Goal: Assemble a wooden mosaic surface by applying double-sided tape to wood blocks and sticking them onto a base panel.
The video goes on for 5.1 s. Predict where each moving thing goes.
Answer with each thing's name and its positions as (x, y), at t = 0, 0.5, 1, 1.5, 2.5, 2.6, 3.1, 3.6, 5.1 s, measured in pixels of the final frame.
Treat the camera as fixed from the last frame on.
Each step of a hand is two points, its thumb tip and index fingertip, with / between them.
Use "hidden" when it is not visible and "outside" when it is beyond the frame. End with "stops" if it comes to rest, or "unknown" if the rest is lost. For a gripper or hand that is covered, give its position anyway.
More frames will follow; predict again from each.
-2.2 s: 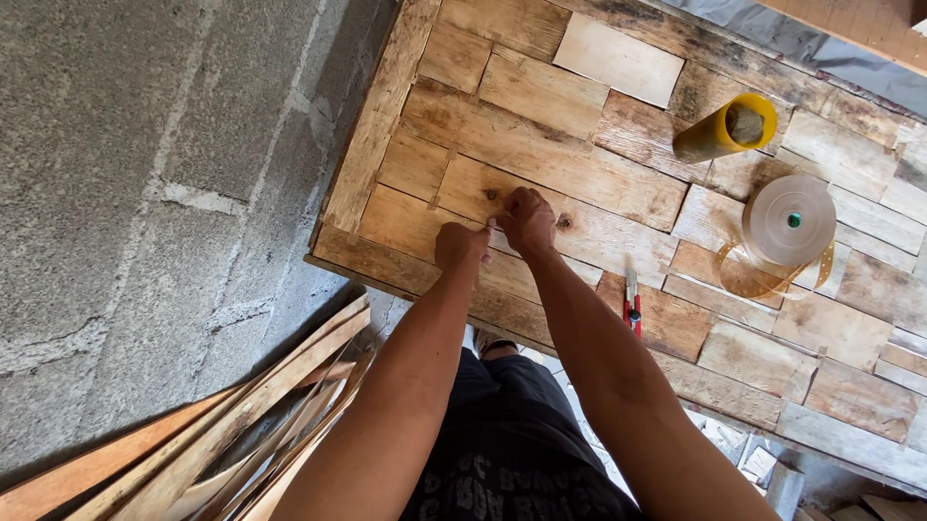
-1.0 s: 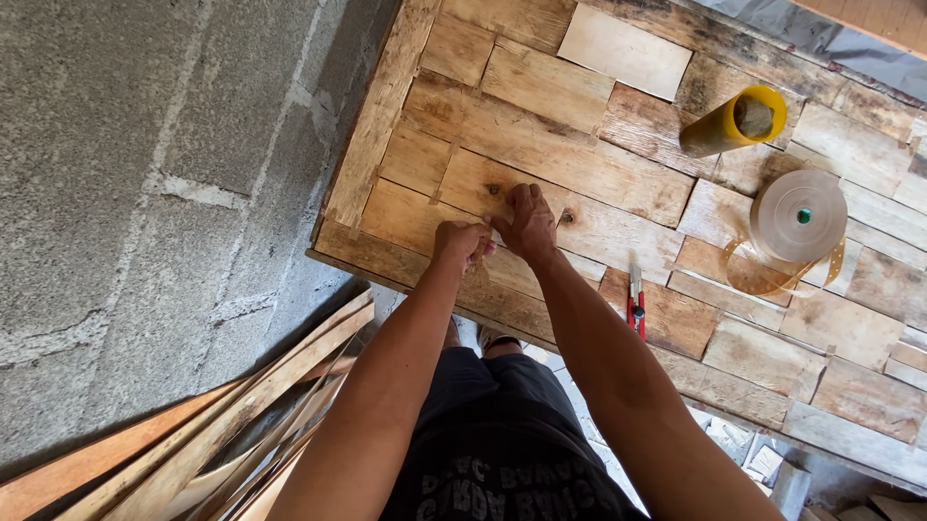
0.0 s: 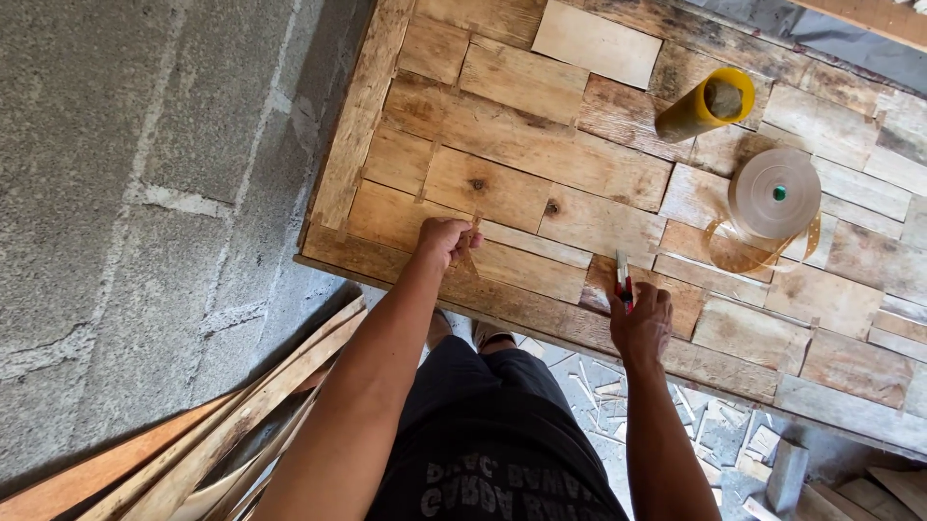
red utility knife: (626, 289) (551, 263) (505, 234) (504, 238) (627, 268) (644, 276) (636, 281) stops
short strip of brown tape: (468, 249) (468, 249) (466, 252) (465, 249) (397, 244) (366, 262) (358, 315) (347, 348) (505, 298)
left hand: (470, 222)/(476, 228) (468, 220)/(476, 228) (468, 217)/(474, 223) (468, 216)/(474, 222) (381, 234)/(394, 233) (343, 250)/(360, 254) (322, 308)/(355, 308) (312, 347)/(347, 346) (495, 270)/(512, 292)
right hand: (608, 298)/(643, 287) (545, 274)/(555, 257) (503, 244)/(507, 225) (501, 245)/(508, 230) (611, 275)/(637, 260) (628, 281)/(655, 273) (499, 238)/(517, 240) (465, 227)/(499, 234) (515, 318)/(518, 314)

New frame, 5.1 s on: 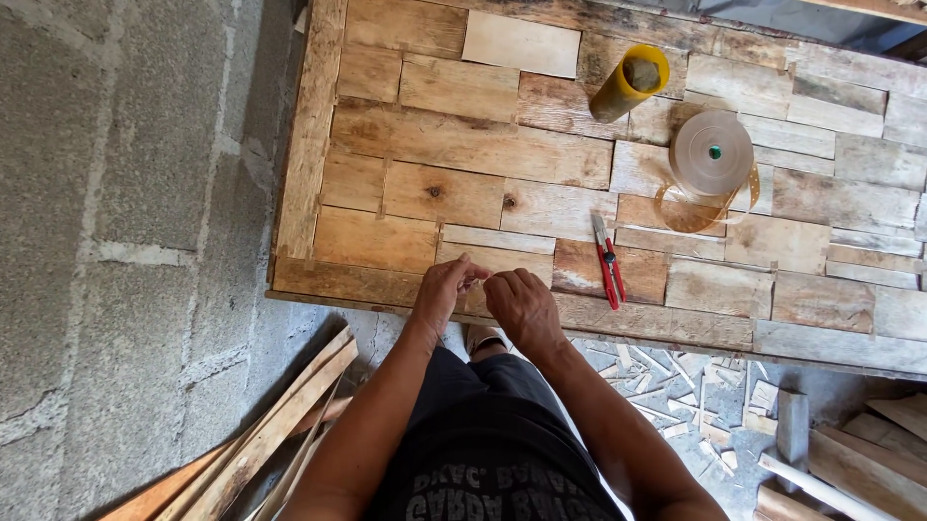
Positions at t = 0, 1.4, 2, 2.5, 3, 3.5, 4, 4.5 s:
short strip of brown tape: (478, 278) (498, 244) stops
left hand: (465, 255)/(486, 273) (500, 224)/(499, 238) (494, 227)/(497, 242) (497, 224)/(496, 245) (496, 219)/(494, 247) (496, 216)/(479, 237) (494, 221)/(493, 244) (495, 221)/(494, 243)
right hand: (490, 293)/(492, 288) (507, 210)/(502, 211) (501, 208)/(495, 210) (501, 214)/(496, 213) (495, 212)/(498, 209) (492, 215)/(500, 205) (492, 206)/(511, 201) (493, 211)/(517, 203)

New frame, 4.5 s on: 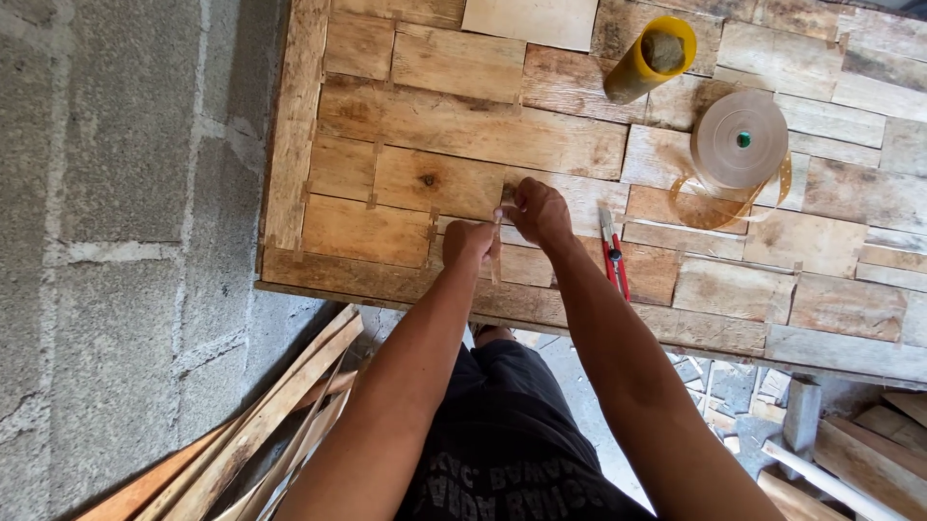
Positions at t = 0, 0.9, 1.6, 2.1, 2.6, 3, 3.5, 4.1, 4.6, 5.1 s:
red utility knife: (613, 252) hidden (583, 256) (543, 242) (538, 246) (567, 250) (634, 274) (627, 289) stops
short strip of brown tape: (495, 246) (499, 252) (499, 248) (497, 254) (497, 255) (492, 259) (419, 285) (416, 279) (479, 243) (508, 228)
left hand: (498, 224)/(495, 248) (499, 229)/(499, 232) (494, 229)/(500, 236) (492, 228)/(497, 231) (491, 226)/(498, 232) (486, 228)/(490, 240) (394, 262)/(403, 264) (406, 272)/(409, 270) (454, 226)/(479, 238) (483, 190)/(512, 221)
right hand: (495, 213)/(522, 204) (583, 231)/(594, 223) (583, 270)/(589, 258) (551, 252)/(555, 243) (545, 257)/(552, 248) (574, 268)/(575, 253) (608, 289)/(641, 271) (482, 236)/(506, 227) (495, 241)/(488, 228) (525, 239)/(529, 237)

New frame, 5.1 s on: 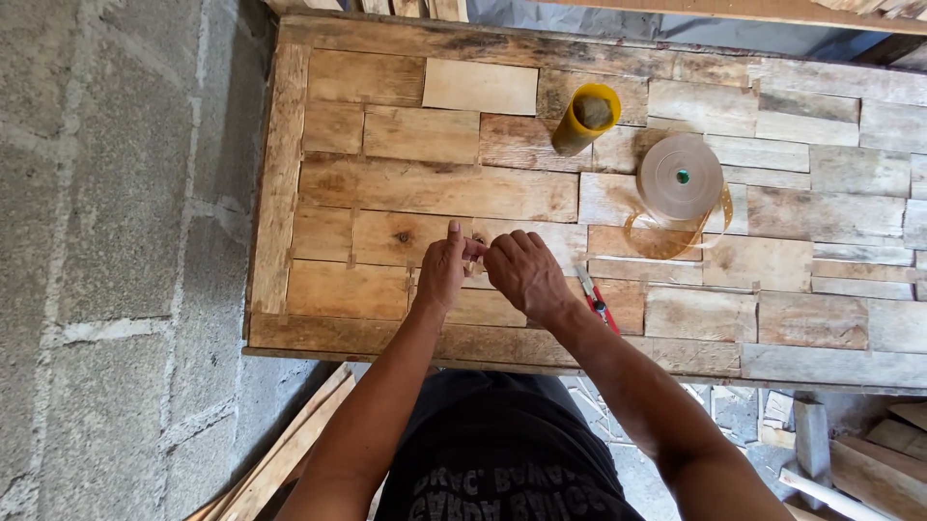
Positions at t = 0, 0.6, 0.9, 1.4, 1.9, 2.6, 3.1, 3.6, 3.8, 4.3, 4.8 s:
short strip of brown tape: (477, 256) (507, 256) (556, 184) (579, 142) (583, 138) (638, 76) (598, 122) (594, 124) (587, 128) (577, 153) (466, 245)
left hand: (451, 226)/(483, 252) (480, 184)/(497, 214) (518, 142)/(521, 155) (591, 134)/(573, 101) (593, 126)/(578, 99) (592, 63)/(580, 53) (595, 132)/(594, 139) (597, 131)/(595, 142) (591, 127)/(589, 145) (582, 157)/(578, 171) (462, 244)/(465, 246)
right hand: (491, 263)/(493, 260) (514, 268)/(514, 261) (582, 169)/(577, 170) (596, 108)/(595, 109) (597, 98)/(597, 106) (660, 62)/(652, 73) (621, 103)/(609, 104) (623, 88)/(620, 81) (607, 87)/(617, 68) (631, 99)/(634, 96) (527, 216)/(524, 215)

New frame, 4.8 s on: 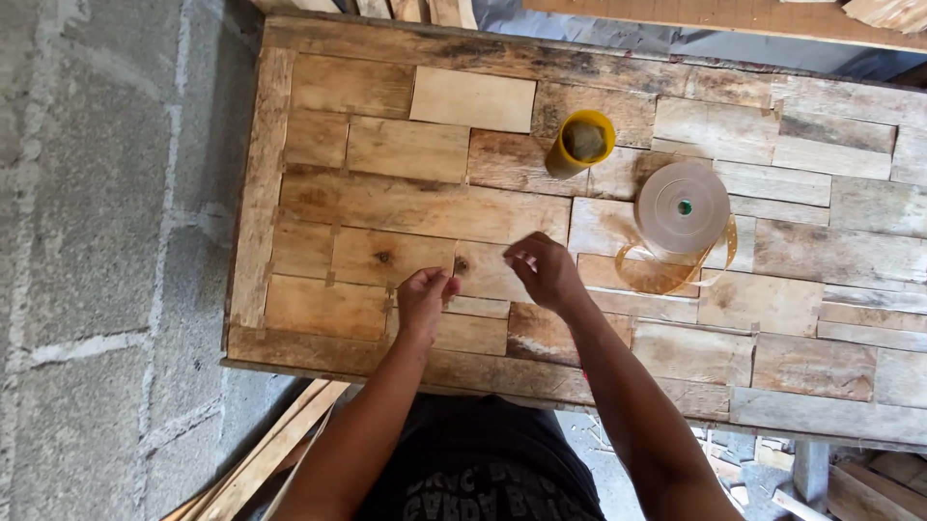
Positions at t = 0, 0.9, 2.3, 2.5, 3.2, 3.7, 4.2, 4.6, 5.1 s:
red utility knife: (587, 381) hidden hidden hidden hidden (572, 323) (573, 323) (496, 246) (481, 235)
short strip of brown tape: (450, 272) (445, 243) (442, 229) (442, 229) (443, 239) (447, 256) stops
left hand: (446, 271)/(449, 273) (444, 238)/(449, 240) (444, 229)/(449, 244) (444, 221)/(449, 240) (422, 230)/(447, 243) (447, 231)/(456, 236) stops
right hand: (512, 257)/(510, 254) (449, 227)/(449, 227) (441, 212)/(454, 206) (440, 218)/(456, 206) (449, 216)/(463, 211) (563, 336)/(591, 309) (566, 335)/(581, 320) (503, 255)/(508, 249) (492, 241)/(495, 234)

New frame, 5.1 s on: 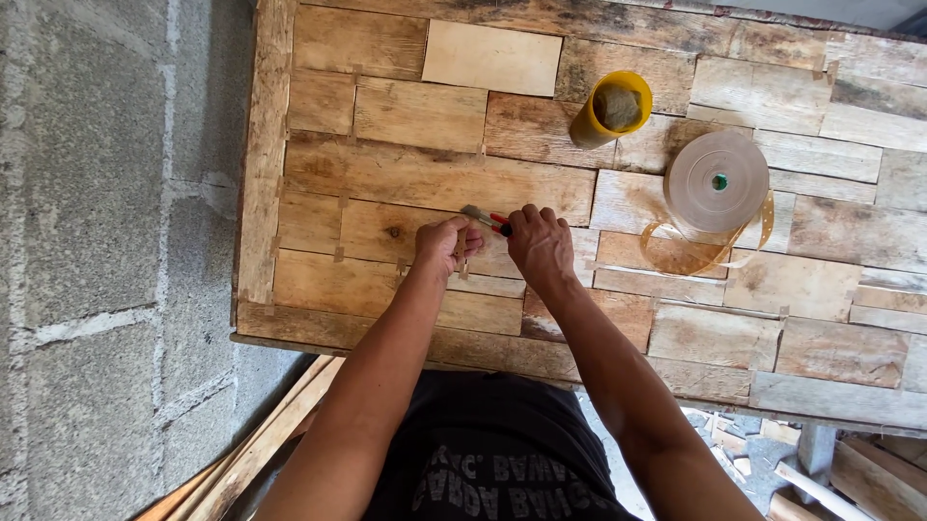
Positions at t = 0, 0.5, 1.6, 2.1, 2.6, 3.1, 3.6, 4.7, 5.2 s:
red utility knife: (500, 226) (500, 235) (542, 289) (554, 295) (567, 302) stops
short strip of brown tape: (462, 249) (462, 247) (419, 266) (373, 323) (358, 357) (367, 351) (414, 329) (496, 135) (488, 97)
left hand: (466, 217)/(471, 222) (464, 215)/(469, 220) (414, 245)/(422, 250) (361, 313)/(374, 313) (342, 350)/(356, 345) (366, 352)/(370, 348) (420, 333)/(423, 334) (492, 149)/(498, 158) (493, 104)/(498, 118)
right hand: (513, 234)/(516, 226) (515, 241)/(518, 238) (548, 307)/(552, 298) (513, 254)/(527, 248) (463, 164)/(448, 173) (501, 164)/(481, 171) (409, 338)/(399, 319) (502, 121)/(500, 109) (487, 72)/(489, 62)

